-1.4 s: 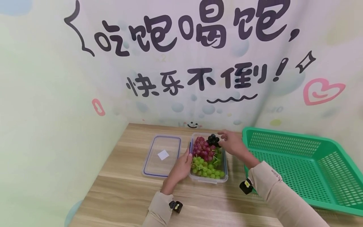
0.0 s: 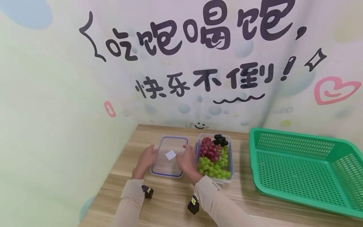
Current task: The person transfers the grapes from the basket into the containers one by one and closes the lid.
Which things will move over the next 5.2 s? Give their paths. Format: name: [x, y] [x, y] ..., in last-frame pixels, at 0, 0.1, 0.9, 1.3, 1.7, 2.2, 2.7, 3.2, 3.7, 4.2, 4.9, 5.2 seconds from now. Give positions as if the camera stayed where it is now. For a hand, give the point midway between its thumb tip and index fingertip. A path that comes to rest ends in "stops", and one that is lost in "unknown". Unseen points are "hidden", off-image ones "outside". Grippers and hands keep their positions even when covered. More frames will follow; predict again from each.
clear plastic lid with blue rim: [171, 156] [171, 156] [169, 157] [165, 156] [164, 152] [167, 145] [174, 138] [181, 129] [188, 121] [199, 121] [209, 129] [211, 135]
left hand: [154, 147] [154, 148] [155, 151] [150, 152] [148, 151] [150, 142] [157, 134] [162, 127] [169, 123] [178, 125] [189, 131] [191, 135]
right hand: [181, 150] [181, 150] [179, 153] [178, 151] [180, 148] [184, 140] [190, 134] [199, 127] [208, 125] [219, 125] [228, 134] [233, 138]

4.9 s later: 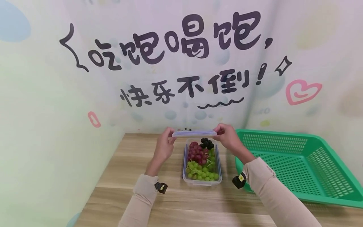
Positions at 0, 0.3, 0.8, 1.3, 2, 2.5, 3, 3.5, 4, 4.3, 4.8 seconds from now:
clear plastic lid with blue rim: [195, 133] [197, 139] [201, 142] [202, 148] [202, 154] [201, 156] stops
left hand: [175, 136] [178, 140] [181, 144] [186, 144] [186, 152] [190, 152] stops
right hand: [212, 136] [217, 139] [219, 144] [218, 146] [213, 146] stops

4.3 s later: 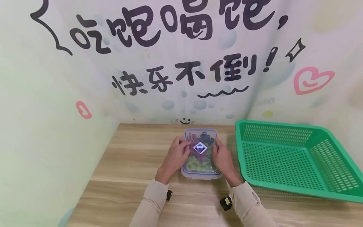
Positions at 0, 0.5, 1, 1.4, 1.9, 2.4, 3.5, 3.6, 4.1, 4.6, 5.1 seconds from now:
left hand: [189, 145] [189, 145] [182, 142] [182, 144] [184, 144] [187, 145] [186, 144] [186, 144] [187, 144] [186, 145] [178, 139]

